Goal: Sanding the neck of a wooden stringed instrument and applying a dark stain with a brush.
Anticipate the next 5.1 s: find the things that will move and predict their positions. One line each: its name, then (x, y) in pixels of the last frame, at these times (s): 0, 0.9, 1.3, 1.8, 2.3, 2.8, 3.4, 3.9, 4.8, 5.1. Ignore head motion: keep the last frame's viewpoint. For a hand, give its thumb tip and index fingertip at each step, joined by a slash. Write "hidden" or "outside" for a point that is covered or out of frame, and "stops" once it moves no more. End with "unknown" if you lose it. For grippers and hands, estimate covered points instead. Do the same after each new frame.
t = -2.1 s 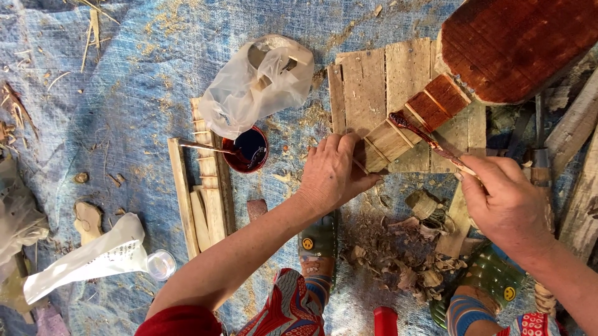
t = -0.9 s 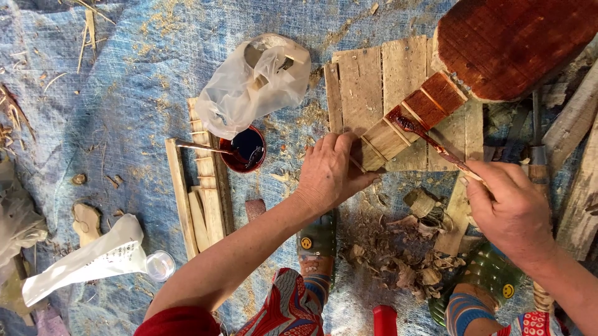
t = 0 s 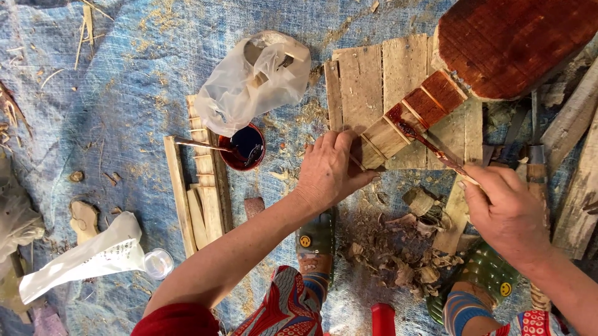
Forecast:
stain-covered toothbrush: (441, 155) (446, 155) (448, 153) (441, 150) (462, 169) (447, 158) (442, 158) (445, 170) (451, 175) (448, 174)
right hand: (471, 185)/(470, 166) (479, 185)/(477, 164) (479, 185)/(480, 163) (466, 180)/(466, 158) (489, 202)/(489, 180) (473, 189)/(472, 170) (462, 197)/(467, 174) (464, 211)/(471, 189) (474, 212)/(475, 189) (471, 209)/(472, 186)

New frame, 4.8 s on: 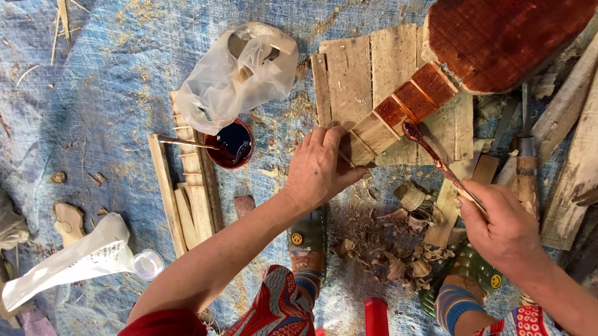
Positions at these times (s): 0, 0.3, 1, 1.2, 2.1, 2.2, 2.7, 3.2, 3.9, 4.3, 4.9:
stain-covered toothbrush: (442, 167) (439, 167) (442, 162) (440, 159) (450, 158) (453, 160) (449, 154) (444, 153) (431, 138) (433, 144) (461, 126)
right hand: (466, 203)/(466, 181) (462, 201)/(463, 177) (473, 196)/(470, 173) (468, 190)/(467, 169) (483, 192)/(483, 170) (484, 194)/(484, 172) (478, 188)/(479, 164) (472, 185)/(471, 164) (457, 169)/(460, 149) (459, 177)/(460, 157) (492, 165)/(493, 142)

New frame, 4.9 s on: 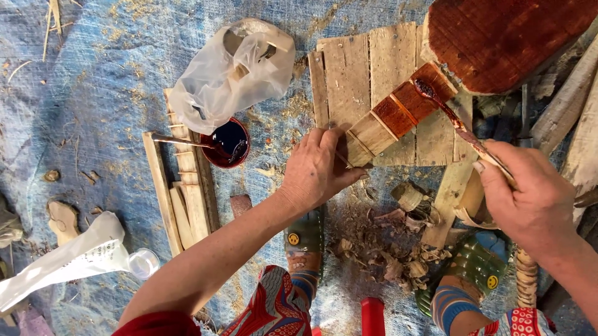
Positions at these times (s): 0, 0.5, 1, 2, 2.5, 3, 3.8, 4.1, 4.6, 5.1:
stain-covered toothbrush: (459, 126) (453, 133) (455, 139) (445, 125) (473, 140) (435, 130) (424, 160) (422, 151) (415, 154) (420, 149)
left hand: (361, 175)/(342, 124) (361, 174)/(342, 125) (362, 173)/(342, 124) (362, 176)/(343, 125) (361, 176)/(344, 126) (360, 175)/(341, 125) (335, 197)/(298, 145) (324, 213)/(292, 163) (322, 215)/(296, 167) (322, 215)/(296, 169)
right hand: (490, 165)/(491, 142) (484, 172)/(477, 148) (483, 178)/(486, 155) (473, 163)/(473, 139) (493, 178)/(499, 158) (471, 168)/(466, 144) (449, 192)/(449, 169) (448, 183)/(447, 160) (442, 185)/(435, 163) (448, 180)/(443, 160)

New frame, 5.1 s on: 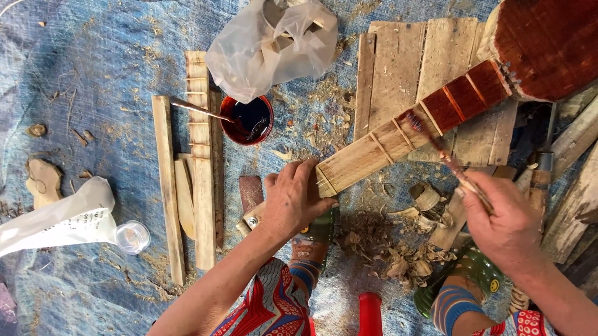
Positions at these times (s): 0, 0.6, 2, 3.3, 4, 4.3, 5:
stain-covered toothbrush: (447, 157) (443, 163) (291, 118) (290, 119) (356, 130) (465, 152) (470, 171)
left hand: (334, 209)/(314, 158) (335, 206)/(316, 159) (343, 285)/(338, 282) (341, 278)/(339, 274) (353, 256)/(351, 248) (354, 248)/(352, 246) (355, 246)/(353, 244)
right hand: (468, 190)/(469, 170) (468, 197)/(467, 174) (316, 120)/(314, 118) (313, 123)/(312, 121) (422, 141)/(394, 144) (522, 193)/(497, 174) (492, 210)/(490, 188)

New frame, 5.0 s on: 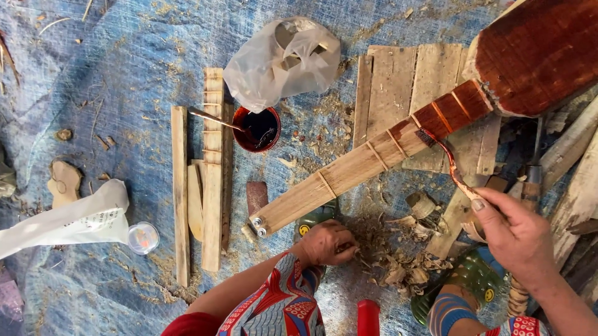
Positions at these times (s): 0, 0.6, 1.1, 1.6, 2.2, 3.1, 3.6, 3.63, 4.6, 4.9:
stain-covered toothbrush: (457, 175) (452, 178) (453, 177) (441, 182) (439, 182) (444, 183) (446, 182) (448, 181) (440, 179) (439, 181)
handful of wood shavings: (417, 220) (417, 220) (417, 220) (408, 246) (355, 220) (299, 149) (296, 157) stops
left hand: (352, 247)/(350, 246) (350, 254)/(351, 250) (372, 285)/(405, 283) (388, 269)/(422, 258) (357, 250)/(356, 245) (302, 146)/(306, 140) (296, 155)/(292, 151) (297, 157)/(291, 151) (356, 272)/(350, 261) (356, 243)/(350, 240)
right hand: (478, 209)/(476, 190) (474, 211)/(475, 190) (478, 207)/(476, 190) (463, 212)/(462, 192) (461, 211)/(459, 191) (462, 210)/(459, 193) (461, 208)/(465, 189) (461, 208)/(465, 189) (454, 204)/(453, 186) (458, 207)/(456, 189)

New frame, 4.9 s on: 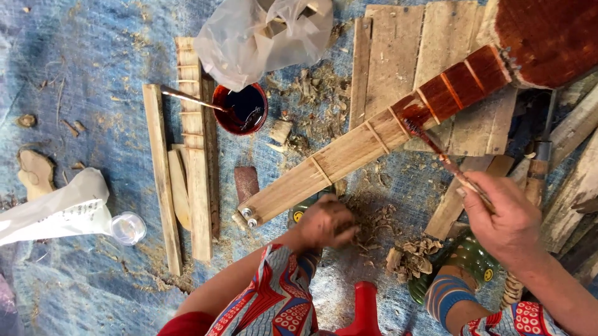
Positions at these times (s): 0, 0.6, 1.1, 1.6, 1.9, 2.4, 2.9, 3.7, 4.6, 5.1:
stain-covered toothbrush: (448, 163) (442, 152) (452, 151) (453, 154) (456, 163) (454, 157) (457, 170) (458, 169) (462, 173) (463, 170)
left hand: (356, 230)/(350, 225) (355, 221)/(348, 218) stops
right hand: (467, 192)/(466, 172) (465, 183)/(464, 162) (474, 181)/(476, 162) (474, 185)/(478, 166) (476, 196)/(480, 176) (477, 186)/(476, 168) (473, 202)/(480, 183) (472, 201)/(479, 183) (480, 207)/(484, 187) (481, 203)/(486, 185)

